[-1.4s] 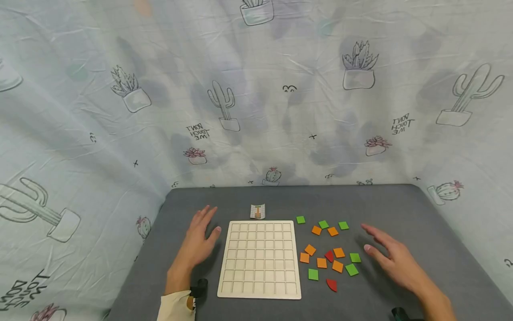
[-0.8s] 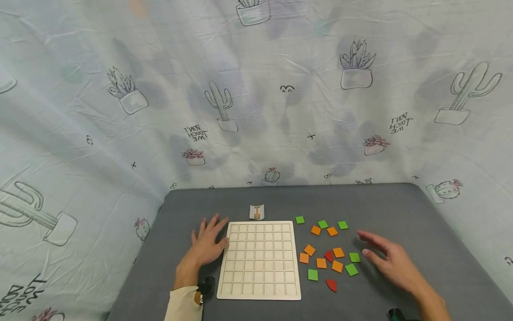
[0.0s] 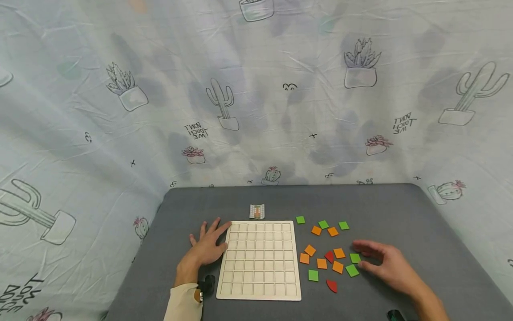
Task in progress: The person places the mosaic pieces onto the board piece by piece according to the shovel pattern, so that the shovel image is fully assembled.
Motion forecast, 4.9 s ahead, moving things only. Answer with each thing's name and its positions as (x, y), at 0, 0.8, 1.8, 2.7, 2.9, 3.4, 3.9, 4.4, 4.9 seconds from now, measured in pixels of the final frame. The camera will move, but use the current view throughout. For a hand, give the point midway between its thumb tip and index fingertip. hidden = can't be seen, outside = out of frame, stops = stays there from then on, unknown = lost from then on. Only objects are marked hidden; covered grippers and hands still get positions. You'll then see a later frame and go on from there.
green square tile: (355, 258) (355, 257) (359, 242) (331, 217) (323, 214) (303, 206) (281, 202) (263, 206) (255, 215)
right hand: (353, 256) (355, 258) (360, 243) (332, 218) (325, 215) (305, 205) (281, 201) (261, 206) (253, 215)

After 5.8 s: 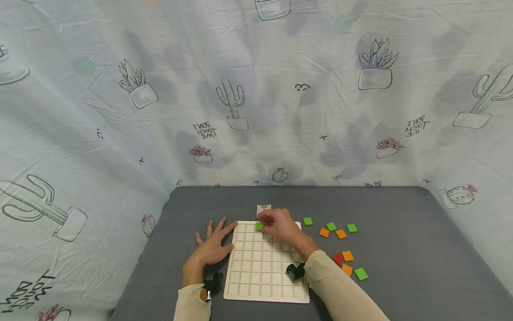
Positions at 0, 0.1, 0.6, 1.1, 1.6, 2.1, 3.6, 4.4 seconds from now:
right hand: (256, 225) (256, 225) (255, 227) (254, 227) (259, 227) (284, 237) (359, 273) (361, 276)

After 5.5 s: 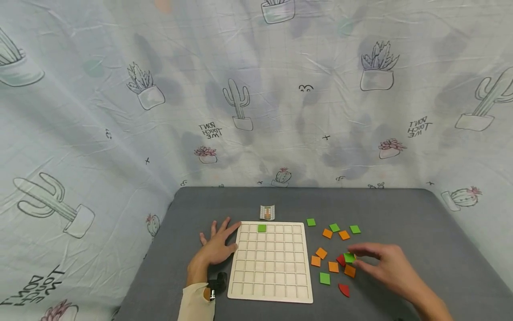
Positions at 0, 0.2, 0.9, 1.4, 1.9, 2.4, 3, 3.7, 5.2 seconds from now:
green square tile: (350, 258) (339, 251) (316, 232) (300, 218) (286, 214) (278, 212) (274, 216) (271, 223) (270, 226)
right hand: (350, 261) (339, 255) (316, 234) (299, 220) (284, 215) (276, 214) (271, 216) (269, 223) (267, 225)

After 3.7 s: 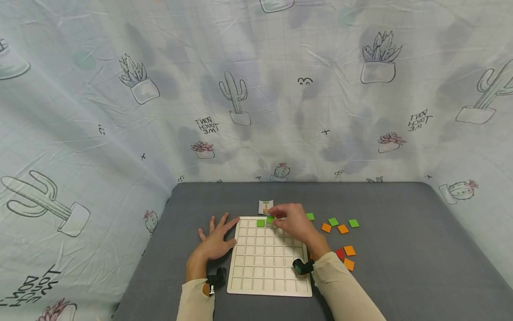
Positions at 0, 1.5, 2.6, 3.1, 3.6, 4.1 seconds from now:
right hand: (267, 220) (266, 222) (293, 225) (329, 230) (352, 228) (359, 224)

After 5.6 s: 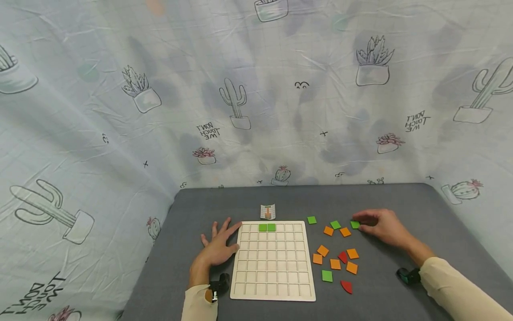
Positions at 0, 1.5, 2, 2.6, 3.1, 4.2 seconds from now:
green square tile: (355, 225) (322, 221) (304, 221) (291, 220) (282, 224) (280, 227)
right hand: (355, 225) (323, 222) (304, 222) (289, 221) (280, 224) (276, 228)

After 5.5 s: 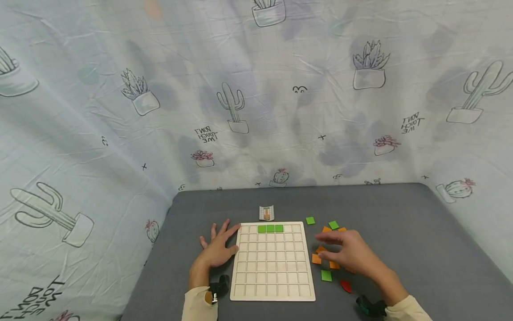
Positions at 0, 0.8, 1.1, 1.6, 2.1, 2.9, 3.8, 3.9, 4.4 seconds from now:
orange square tile: (351, 266) (351, 266) (351, 266) (351, 266) (351, 266) (351, 267) (357, 260) (357, 260) (351, 246)
right hand: (316, 249) (355, 269) (357, 268) (352, 270) (351, 269) (351, 269) (358, 263) (357, 261) (351, 248)

